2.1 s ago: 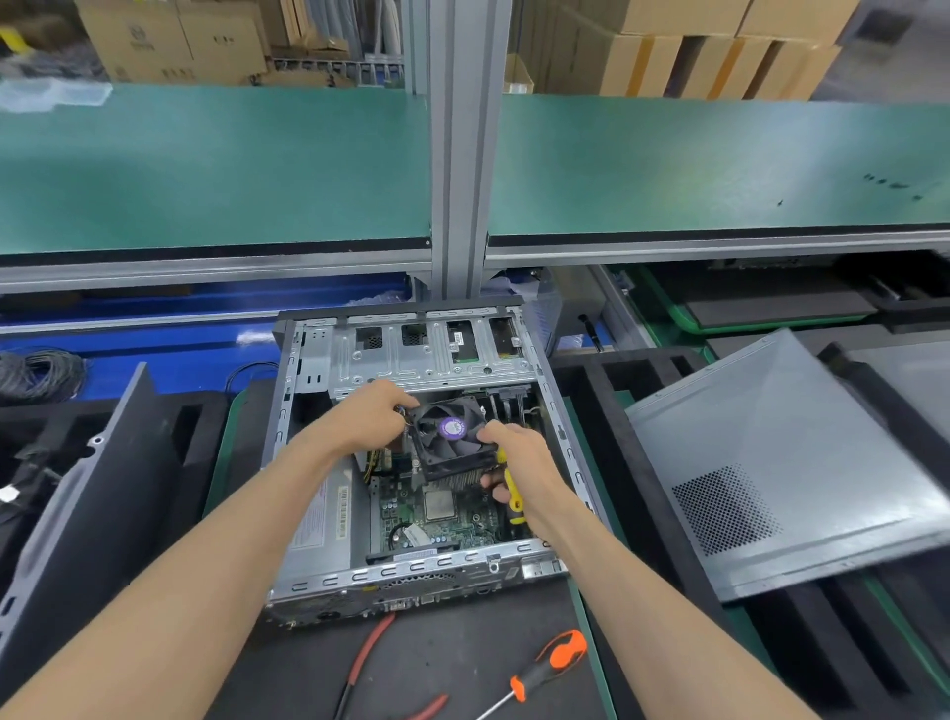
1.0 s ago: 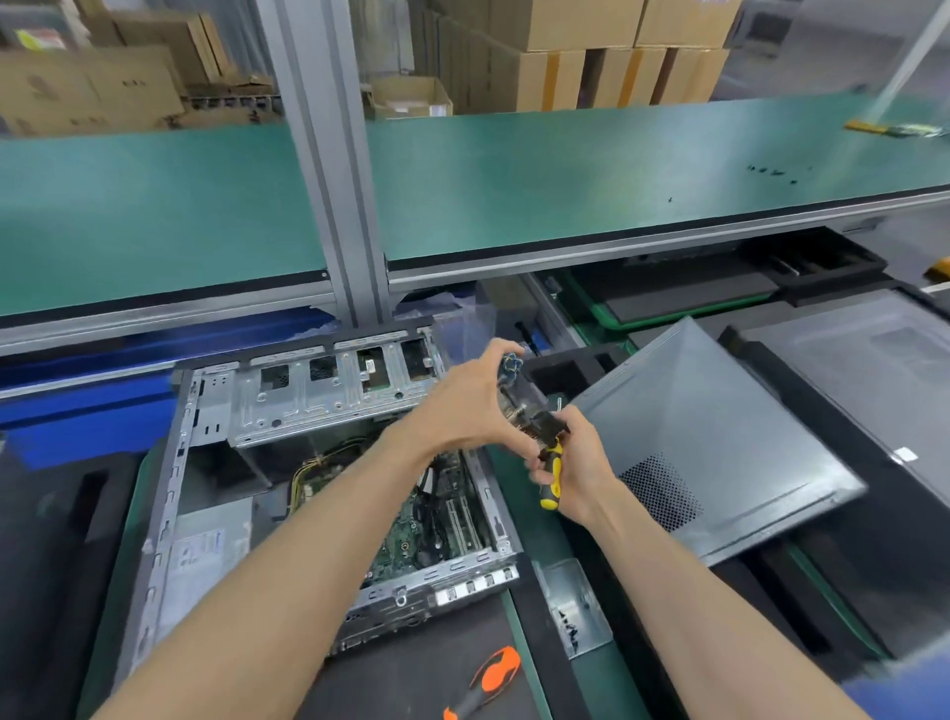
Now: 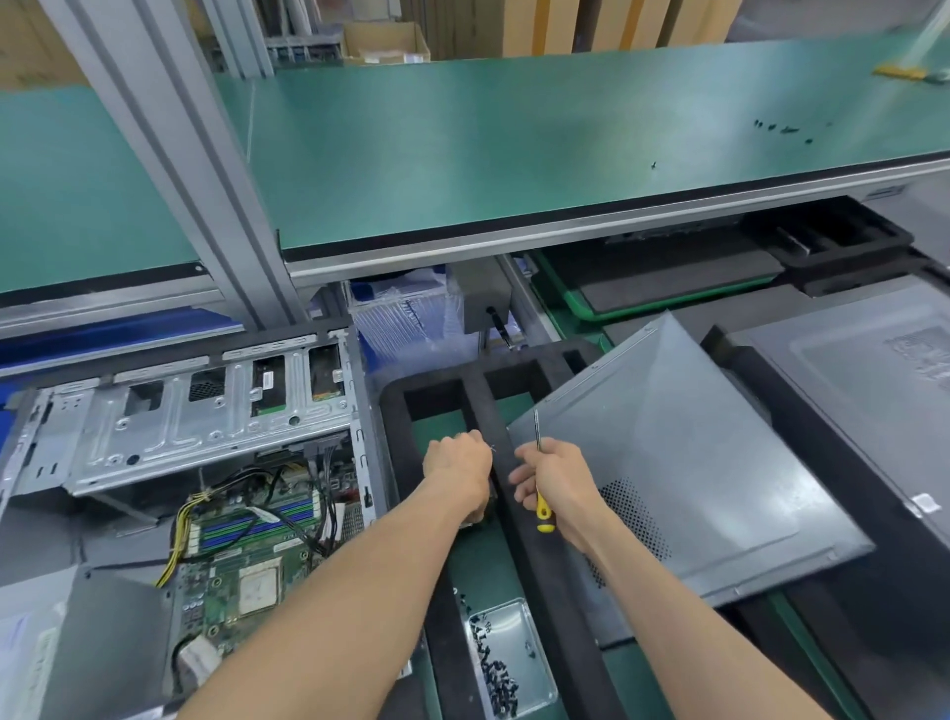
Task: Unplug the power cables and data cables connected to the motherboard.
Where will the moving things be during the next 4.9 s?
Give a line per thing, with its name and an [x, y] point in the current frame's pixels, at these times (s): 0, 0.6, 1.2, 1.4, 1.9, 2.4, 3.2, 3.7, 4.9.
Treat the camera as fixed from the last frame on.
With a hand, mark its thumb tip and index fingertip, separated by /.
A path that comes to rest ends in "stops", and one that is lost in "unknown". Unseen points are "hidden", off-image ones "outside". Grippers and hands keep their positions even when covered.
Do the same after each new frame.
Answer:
black CPU fan with heatsink: [478, 512] [462, 512] [443, 511] [435, 511] stops
yellow-handled screwdriver: [542, 475] [522, 451] [368, 411] [343, 437] [328, 463] [313, 462] [321, 476] [316, 473] [308, 477]
bundle of black data cables: [304, 527] [304, 527] [312, 528] [321, 534] [301, 557] [303, 582] [256, 573] [296, 560] [316, 568]
left hand: [462, 509]/[463, 450] [476, 486]/[473, 442] [279, 485]/[289, 488] [294, 525]/[293, 532] [298, 460]/[299, 478] [267, 551]/[287, 569] [213, 584]/[254, 537] [260, 529]/[298, 524] [308, 503]/[331, 485]
right hand: [529, 454]/[516, 455] [509, 448]/[499, 430] [359, 433]/[343, 418] [337, 447]/[334, 451] [312, 467]/[332, 455] [308, 508]/[310, 454] [317, 492]/[315, 440] [324, 481]/[295, 430] [310, 487]/[301, 460]

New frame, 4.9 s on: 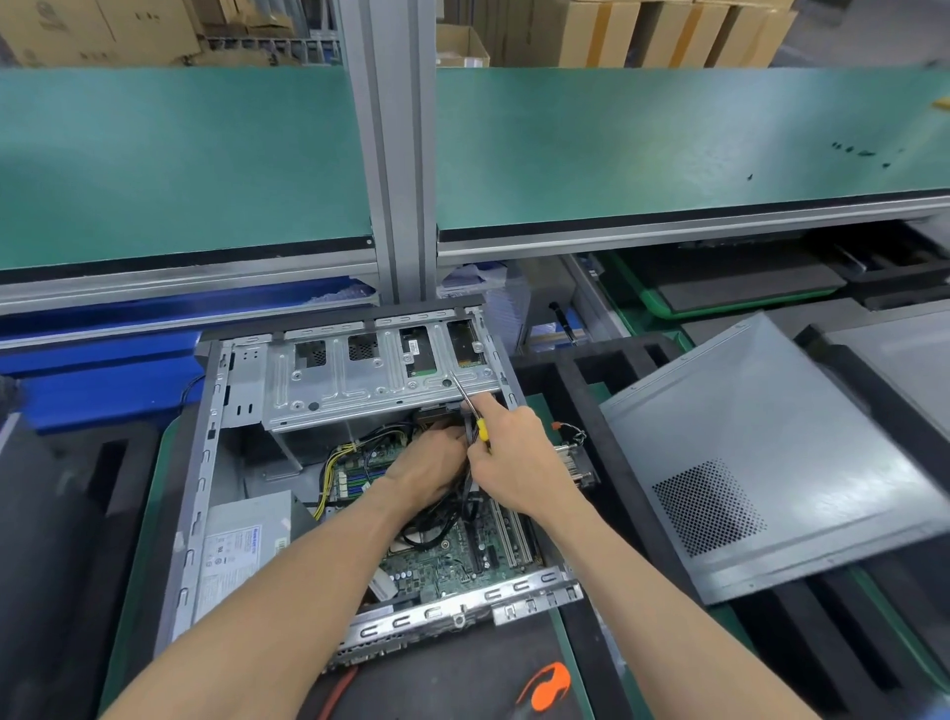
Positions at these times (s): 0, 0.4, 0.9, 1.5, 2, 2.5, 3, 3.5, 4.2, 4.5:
yellow-handled screwdriver: [481, 428] [481, 427] [491, 421] [492, 421] [494, 420] [499, 418] [498, 416] [498, 418] [486, 424] [444, 464]
bundle of black data cables: [441, 520] [441, 521] [439, 514] [469, 470] [464, 472] [472, 477] [481, 489] [485, 496] [407, 520] [389, 515]
left hand: [444, 459]/[460, 446] [450, 449]/[458, 445] [450, 463]/[452, 458] [471, 401]/[471, 423] [471, 421]/[471, 431] [490, 396]/[483, 416] [497, 411]/[485, 423] [502, 422]/[476, 444] [450, 382]/[440, 412] [387, 353]/[376, 389]
right hand: [485, 435]/[473, 413] [487, 438]/[472, 411] [490, 429]/[478, 402] [490, 430]/[479, 408] [487, 426]/[479, 400] [492, 422]/[482, 398] [492, 424]/[481, 401] [489, 421]/[480, 394] [479, 437]/[462, 431] [436, 475]/[425, 478]

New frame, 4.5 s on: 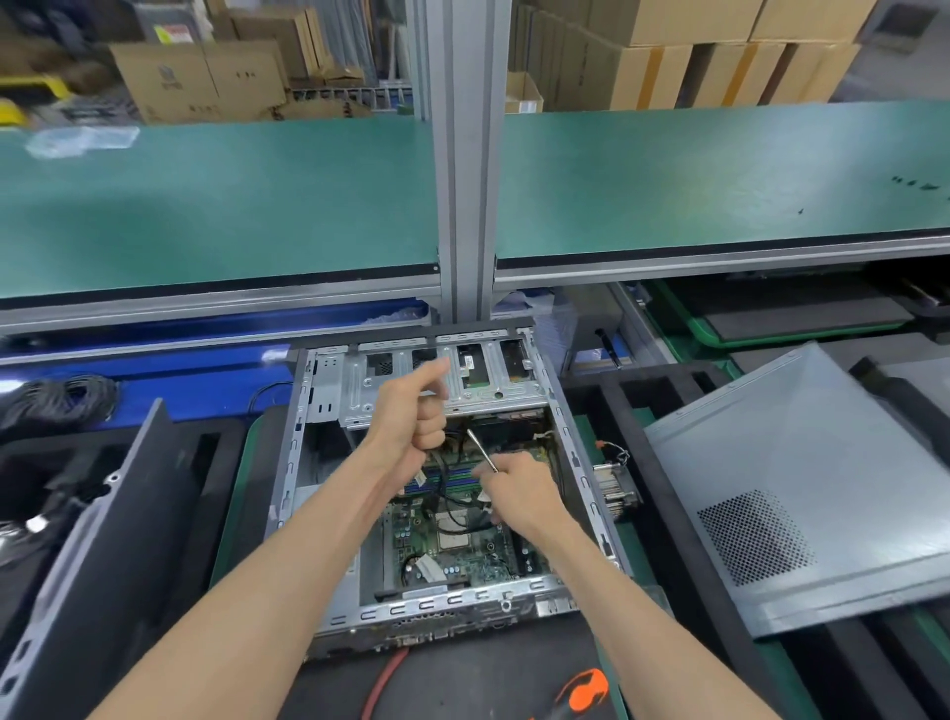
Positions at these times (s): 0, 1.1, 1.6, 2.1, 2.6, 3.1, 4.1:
bundle of black data cables: [451, 497] [421, 553] stops
left hand: [451, 363]/[441, 393] [395, 489]/[424, 431] [446, 462]/[436, 457] [445, 445]/[436, 439] [429, 450]/[435, 444] [448, 444]/[443, 442] [445, 449]/[441, 451]
right hand: [487, 477]/[476, 480] [493, 494]/[483, 503] [488, 462]/[489, 472] [504, 457]/[500, 470] [506, 460]/[501, 470] stops

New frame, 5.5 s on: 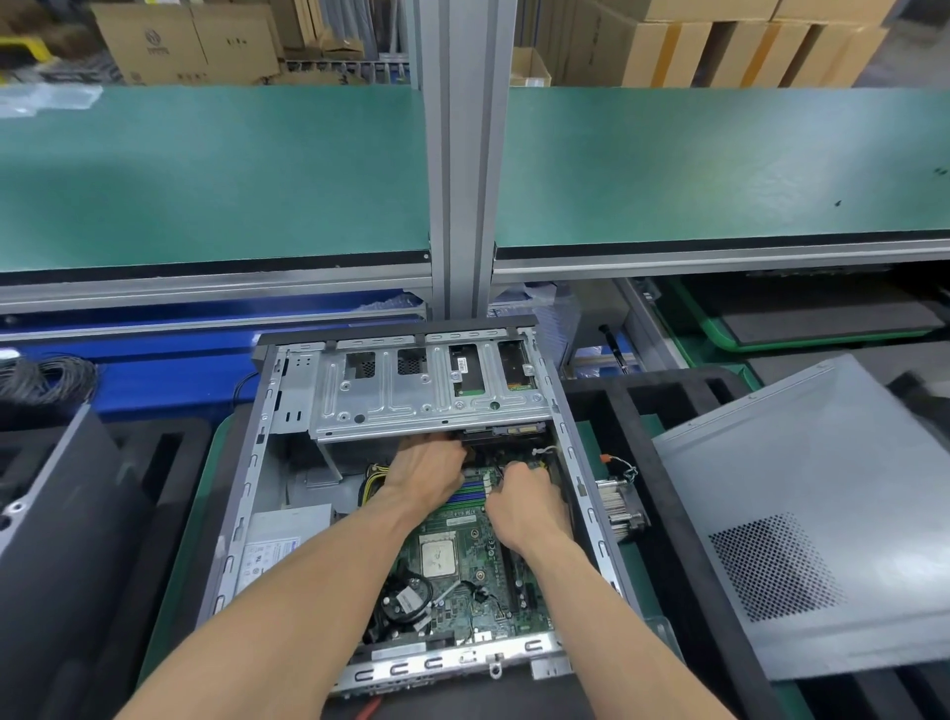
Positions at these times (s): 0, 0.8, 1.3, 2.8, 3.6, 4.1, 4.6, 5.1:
yellow-handled screwdriver: hidden hidden hidden hidden hidden [490, 487] [477, 487] [471, 490]
left hand: [441, 465]/[446, 471] [456, 460]/[449, 463] [449, 465]/[446, 478] [445, 464]/[444, 473] [407, 476]/[423, 446] [364, 474]/[374, 466] [370, 472]/[386, 454] [408, 521]/[378, 481]
right hand: [507, 488]/[506, 494] [504, 489]/[504, 493] [502, 489]/[503, 492] [501, 490]/[503, 497] [504, 496]/[501, 501] [503, 500]/[497, 501] [492, 501]/[475, 495] [483, 503]/[466, 488]

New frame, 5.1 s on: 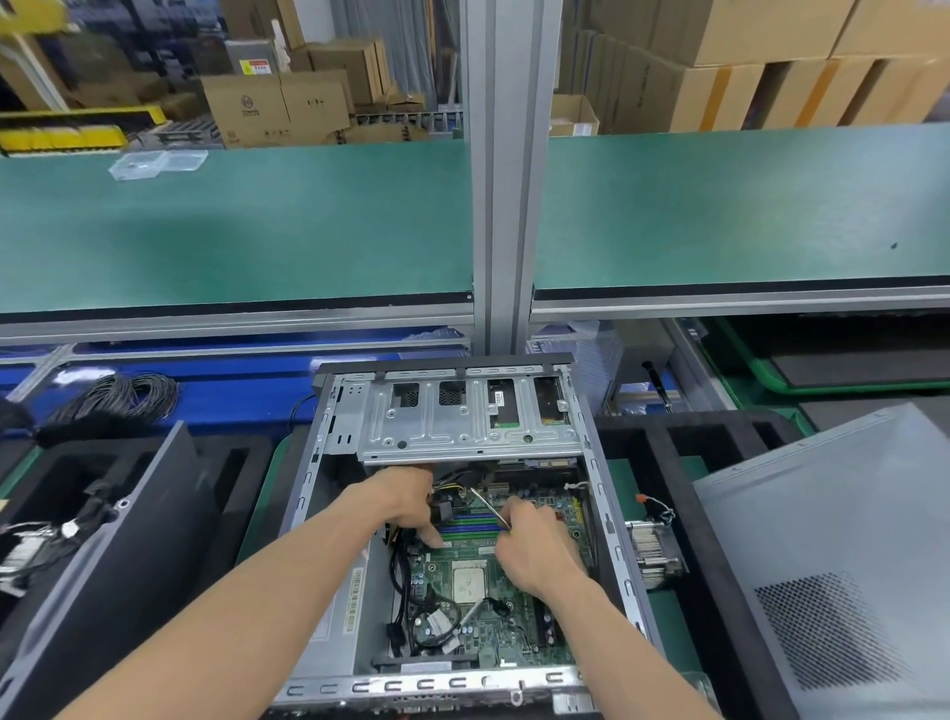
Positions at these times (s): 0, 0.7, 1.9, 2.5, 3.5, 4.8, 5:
yellow-handled screwdriver: [503, 520] [503, 511] [459, 512] [464, 524] [455, 524] [485, 536] [490, 535]
left hand: [443, 545]/[416, 504] [411, 510]/[444, 482] [395, 515]/[423, 509] [405, 491]/[407, 504] [450, 463]/[417, 499] [421, 489]/[411, 499] [403, 484]/[443, 451]
right hand: [514, 534]/[499, 518] [514, 517]/[500, 514] [480, 529]/[460, 480] [482, 542]/[446, 514] [480, 546]/[444, 511] [509, 542]/[491, 508] [508, 545]/[494, 500]

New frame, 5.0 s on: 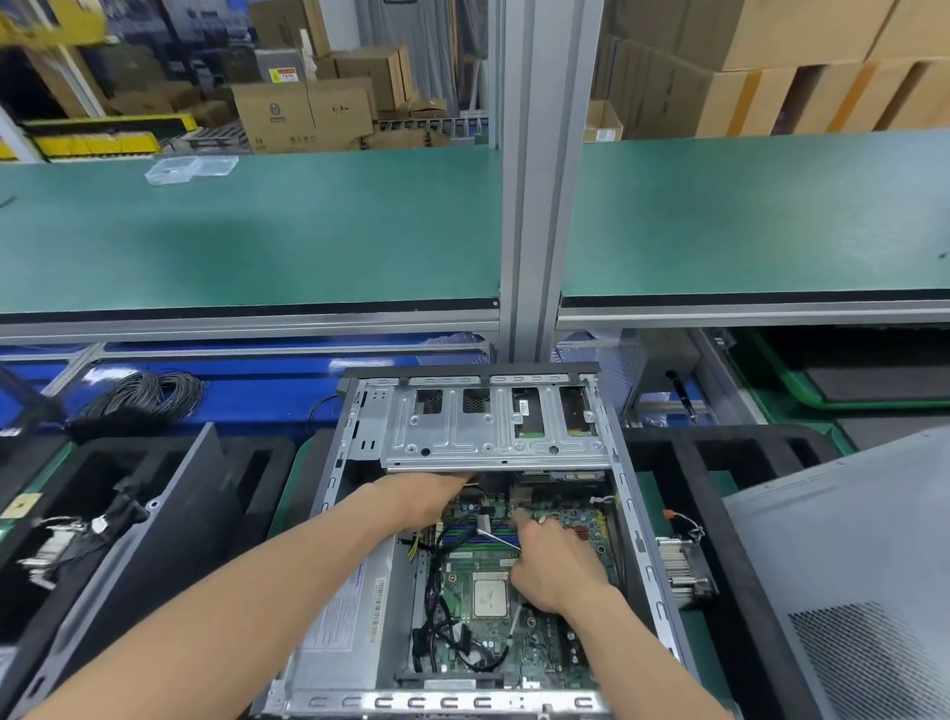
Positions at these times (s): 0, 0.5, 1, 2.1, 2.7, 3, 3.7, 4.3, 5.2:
yellow-handled screwdriver: [512, 546] [517, 541] [524, 530] [517, 525] [537, 488] [632, 468] [776, 557] [763, 541] [522, 641]
bundle of black data cables: [451, 624] [451, 624] [446, 626] [436, 562] [474, 452] [589, 457] [757, 538] [754, 551] [745, 675]
left hand: [425, 491]/[466, 458] [448, 499]/[444, 495] [457, 527]/[447, 514] [477, 455]/[491, 477] [482, 324]/[499, 359] [584, 367]/[606, 345] [724, 500]/[780, 503] [724, 498]/[761, 472] [458, 615]/[461, 619]
right hand: [532, 557]/[516, 510] [536, 564]/[521, 540] [535, 551]/[528, 539] [513, 538]/[503, 551] [476, 478]/[465, 460] [562, 473]/[586, 485] [758, 578]/[747, 561] [750, 538]/[726, 509] [527, 649]/[521, 633]

